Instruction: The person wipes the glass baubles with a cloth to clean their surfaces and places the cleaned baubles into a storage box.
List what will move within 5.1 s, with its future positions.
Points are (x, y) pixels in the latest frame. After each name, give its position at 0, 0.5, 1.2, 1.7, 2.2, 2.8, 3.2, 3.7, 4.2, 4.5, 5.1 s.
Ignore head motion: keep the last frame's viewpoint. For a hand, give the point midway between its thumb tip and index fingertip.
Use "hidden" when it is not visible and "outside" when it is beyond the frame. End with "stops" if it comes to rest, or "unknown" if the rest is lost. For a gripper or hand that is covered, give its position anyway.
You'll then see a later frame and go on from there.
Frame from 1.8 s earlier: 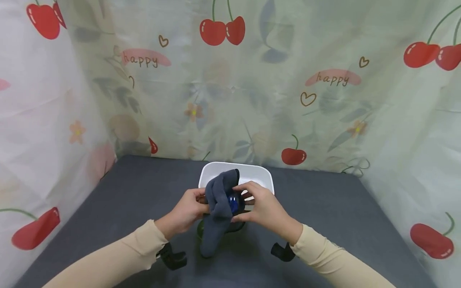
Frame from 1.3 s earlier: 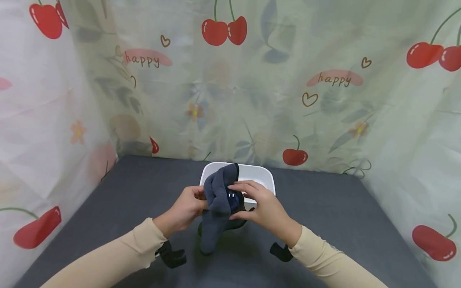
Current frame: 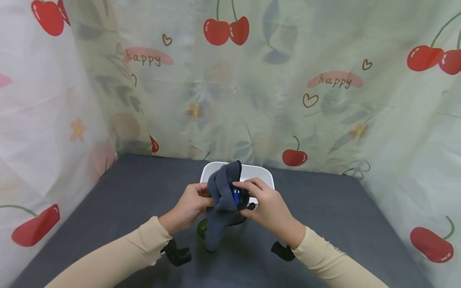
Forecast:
left hand: (222, 196) (224, 197) (219, 202) (221, 198) (224, 197) (221, 200) (219, 192) (226, 187) (226, 192) (225, 196) (222, 197)

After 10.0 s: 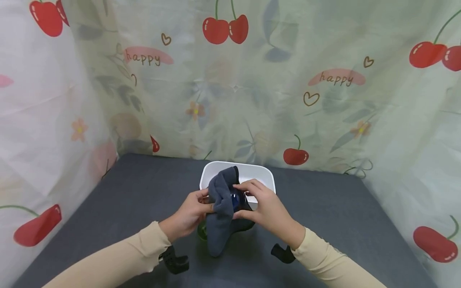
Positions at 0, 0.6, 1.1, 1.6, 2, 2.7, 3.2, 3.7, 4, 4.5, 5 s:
dark gray cloth: (222, 210) (223, 210) (222, 209) (212, 204) (190, 202) (185, 204) (184, 204) (182, 202) (180, 199) (176, 195) (174, 194)
blue glass ball: (237, 199) (240, 204) (243, 203) (246, 197) (248, 190) (246, 188) (241, 193) (233, 194) stops
left hand: (224, 196) (225, 196) (224, 197) (208, 192) (185, 191) (179, 193) (178, 193) (177, 192) (175, 189) (170, 185) (168, 184)
right hand: (233, 199) (234, 203) (237, 201) (243, 195) (246, 188) (244, 184) (239, 191) (242, 181) (248, 176) (236, 194) (213, 221)

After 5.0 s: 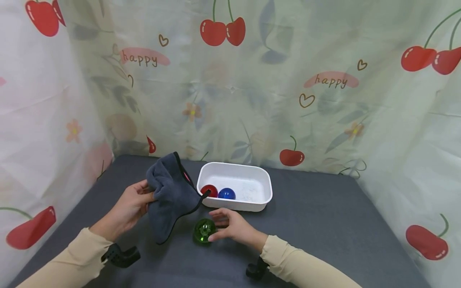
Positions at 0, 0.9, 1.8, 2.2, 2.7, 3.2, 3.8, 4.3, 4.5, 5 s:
dark gray cloth: (171, 195) (175, 196) (209, 203) (220, 206) (220, 207) (221, 207) (218, 203) (218, 207) (220, 207) (222, 205)
green glass ball: (205, 231) (214, 234) (235, 202) (233, 199) (234, 201) (235, 198) (235, 195) (238, 199) (238, 199) (240, 196)
left hand: (165, 185) (170, 186) (208, 191) (221, 193) (221, 195) (222, 196) (221, 193) (222, 197) stops
right hand: (211, 222) (212, 230) (232, 198) (230, 196) (229, 201) (231, 198) (230, 196) (232, 200) (231, 201) (234, 197)

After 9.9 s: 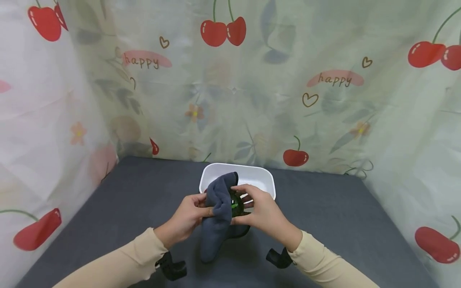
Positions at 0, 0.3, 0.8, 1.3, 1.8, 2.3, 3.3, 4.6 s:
dark gray cloth: (218, 214) (216, 209) (218, 210) (218, 209) (218, 208) (222, 206) (225, 205) (225, 212)

